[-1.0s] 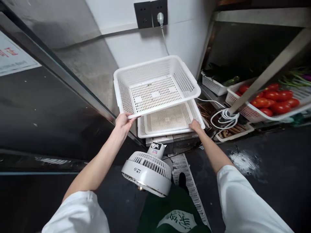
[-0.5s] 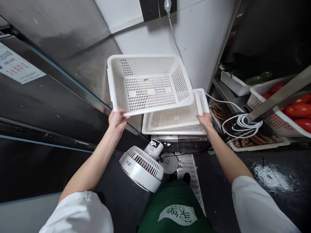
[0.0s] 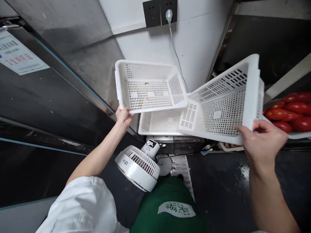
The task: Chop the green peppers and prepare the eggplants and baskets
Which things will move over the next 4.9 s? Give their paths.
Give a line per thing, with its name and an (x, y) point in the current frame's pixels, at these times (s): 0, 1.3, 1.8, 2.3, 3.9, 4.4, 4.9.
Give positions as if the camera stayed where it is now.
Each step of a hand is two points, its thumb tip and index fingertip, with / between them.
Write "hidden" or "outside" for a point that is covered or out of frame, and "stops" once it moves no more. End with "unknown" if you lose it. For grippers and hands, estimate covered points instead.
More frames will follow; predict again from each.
white perforated plastic basket: (150, 89) (160, 112) (177, 125) (293, 207) hidden hidden hidden
white slotted plastic basket: (221, 107) hidden (292, 223) hidden hidden hidden hidden
left hand: (131, 111)/(126, 104) (141, 118)/(139, 111) (152, 118)/(149, 114) unknown

